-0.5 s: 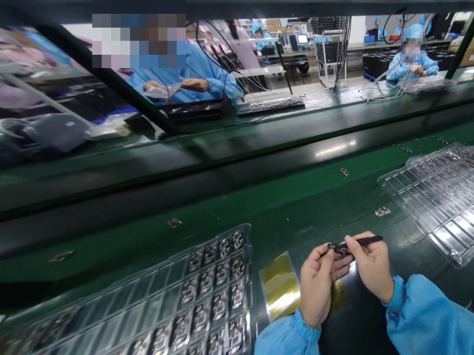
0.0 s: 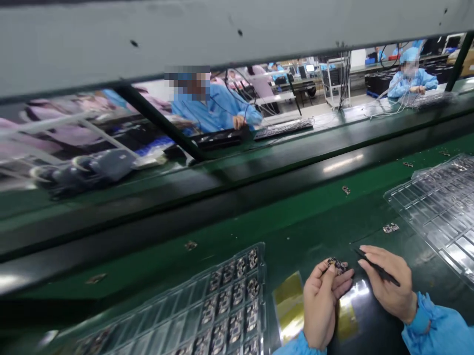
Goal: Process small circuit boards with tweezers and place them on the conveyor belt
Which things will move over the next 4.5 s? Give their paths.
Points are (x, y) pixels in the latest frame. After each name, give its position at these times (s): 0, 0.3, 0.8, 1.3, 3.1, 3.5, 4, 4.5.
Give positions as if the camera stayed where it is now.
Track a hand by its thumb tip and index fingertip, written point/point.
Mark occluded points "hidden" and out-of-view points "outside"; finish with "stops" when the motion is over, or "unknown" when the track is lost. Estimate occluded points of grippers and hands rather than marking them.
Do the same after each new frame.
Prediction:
black tweezers: (378, 268) (362, 282) (362, 271) (355, 276) (388, 240) (373, 252) (363, 257) (363, 258)
small circuit board: (338, 264) (277, 213) (218, 246) stops
small circuit board: (346, 189) (346, 189) (346, 189) (346, 189) (319, 216) (345, 273) (336, 276) (335, 277)
left hand: (334, 265)/(332, 264) (279, 218)/(280, 216) (338, 333)/(340, 322) (355, 339)/(355, 309) (318, 221)/(318, 225) (348, 275)/(343, 269) stops
right hand: (362, 268)/(359, 262) (352, 281)/(347, 278) (348, 276)/(351, 280) (346, 286)/(349, 284) (377, 239)/(374, 247) (360, 248)/(361, 254) (350, 255)/(353, 259) (350, 256)/(353, 259)

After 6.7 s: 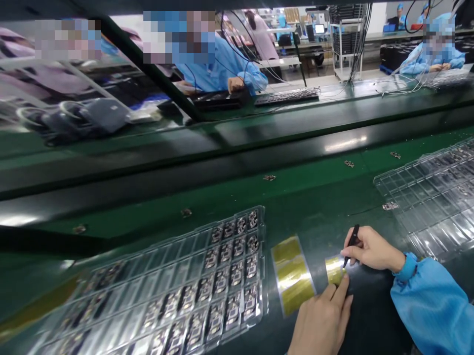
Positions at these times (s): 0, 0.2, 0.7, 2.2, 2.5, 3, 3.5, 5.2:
black tweezers: (351, 246) (351, 246) (358, 238) (376, 218) (364, 226) (362, 226) (362, 227) (370, 230)
small circuit board: (349, 164) (349, 164) (349, 164) (345, 229) (339, 236) (336, 235) (339, 234) hidden
left hand: (347, 300)/(349, 277) (346, 299)/(350, 275) (347, 302)/(350, 277) (347, 234)/(337, 229) (347, 239)/(338, 233) stops
right hand: (342, 253)/(346, 252) (341, 255)/(346, 253) (345, 243)/(352, 243) (367, 212)/(364, 218) (354, 221)/(354, 226) (351, 222)/(352, 227) (351, 222)/(351, 228) (357, 234)/(354, 231)

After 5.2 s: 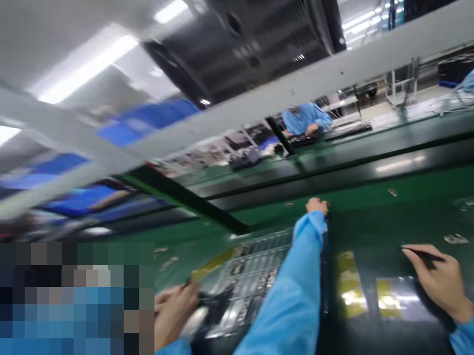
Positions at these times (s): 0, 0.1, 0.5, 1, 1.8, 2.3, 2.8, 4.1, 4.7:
black tweezers: (424, 254) (415, 250) (405, 268) (406, 271) (426, 250) (441, 242) (420, 249) (414, 252) (415, 258)
small circuit board: (392, 192) (392, 192) (392, 192) (392, 192) (381, 196) (374, 198) (394, 249) (394, 244) (393, 243)
right hand: (408, 255)/(406, 252) (403, 254)/(404, 257) (394, 276)/(400, 276) (394, 275)/(401, 275) (412, 247)/(416, 253) (425, 239)/(421, 247) (406, 240)/(407, 247) (401, 244)/(401, 251) (402, 253)/(397, 247)

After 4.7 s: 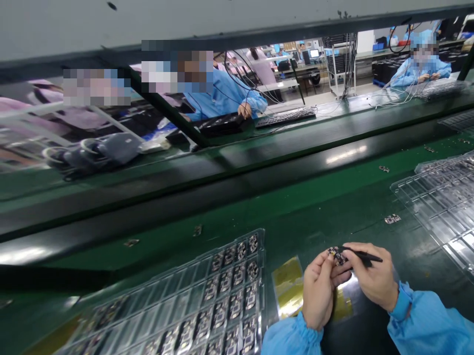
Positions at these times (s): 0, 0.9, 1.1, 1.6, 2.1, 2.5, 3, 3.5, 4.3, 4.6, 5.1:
black tweezers: (363, 255) (371, 247) (370, 244) (358, 266) (356, 271) (391, 227) (437, 208) (411, 219) (369, 243) stops
small circuit board: (338, 255) (287, 198) (284, 201) (271, 212) stops
small circuit board: (392, 219) (392, 219) (392, 219) (392, 219) (392, 219) (391, 216) (390, 212) (351, 241) (340, 250) stops
left hand: (336, 254)/(338, 253) (287, 185)/(285, 185) unknown
right hand: (350, 253)/(345, 249) (360, 245)/(356, 240) (358, 244)/(354, 241) (348, 275)/(353, 275) (346, 280)/(351, 277) (380, 227)/(382, 231) (431, 204)/(427, 207) (399, 215)/(395, 219) (358, 239)/(360, 244) stops

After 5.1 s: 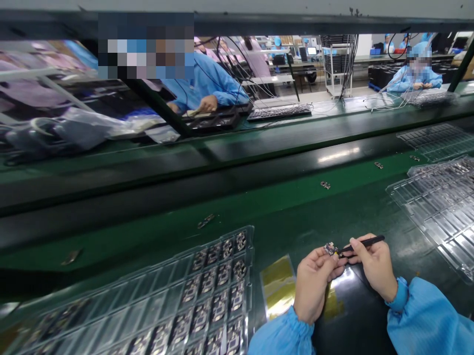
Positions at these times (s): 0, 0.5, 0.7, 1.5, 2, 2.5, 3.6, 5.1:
black tweezers: (362, 244) (362, 245) (360, 250) (364, 249) (369, 243) (373, 248) (349, 271) (363, 243)
small circuit board: (332, 250) (330, 251) (331, 250) (327, 251) (271, 192) (185, 218) stops
small circuit board: (325, 184) (325, 184) (325, 184) (325, 184) (325, 184) hidden hidden (332, 258)
left hand: (341, 255)/(335, 251) (339, 253)/(333, 255) (337, 253)/(332, 255) (335, 255)/(330, 256) (269, 193)/(263, 193) unknown
right hand: (352, 240)/(353, 245) (351, 242)/(351, 246) (348, 248)/(346, 250) (352, 249)/(347, 248) (355, 243)/(351, 239) (360, 249)/(360, 241) (339, 283)/(344, 278) (353, 239)/(354, 243)

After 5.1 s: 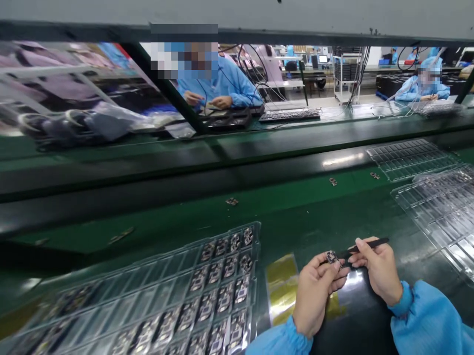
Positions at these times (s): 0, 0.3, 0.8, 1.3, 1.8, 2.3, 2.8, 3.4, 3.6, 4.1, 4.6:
black tweezers: (368, 246) (362, 249) (359, 251) (360, 251) (370, 255) (368, 247) (372, 245) (365, 254) (356, 269) (352, 279) (357, 263)
small circuit board: (335, 259) (335, 259) (334, 259) (335, 260) (330, 260) hidden hidden (266, 197) stops
small circuit board: (333, 181) (333, 181) (333, 181) (333, 181) (333, 181) (333, 181) (332, 210) (330, 264) outside (355, 350) (352, 344)
left hand: (344, 262)/(335, 258) (343, 262)/(335, 257) (344, 263)/(336, 258) (340, 262)/(336, 258) (332, 258)/(330, 260) unknown
right hand: (358, 240)/(358, 245) (350, 245)/(351, 250) (348, 247)/(348, 252) (348, 247)/(349, 253) (354, 253)/(351, 249) (356, 245)/(354, 240) (360, 240)/(356, 237) (354, 257)/(356, 261) (347, 279)/(350, 280) (344, 292)/(346, 288) (345, 268)/(351, 269)

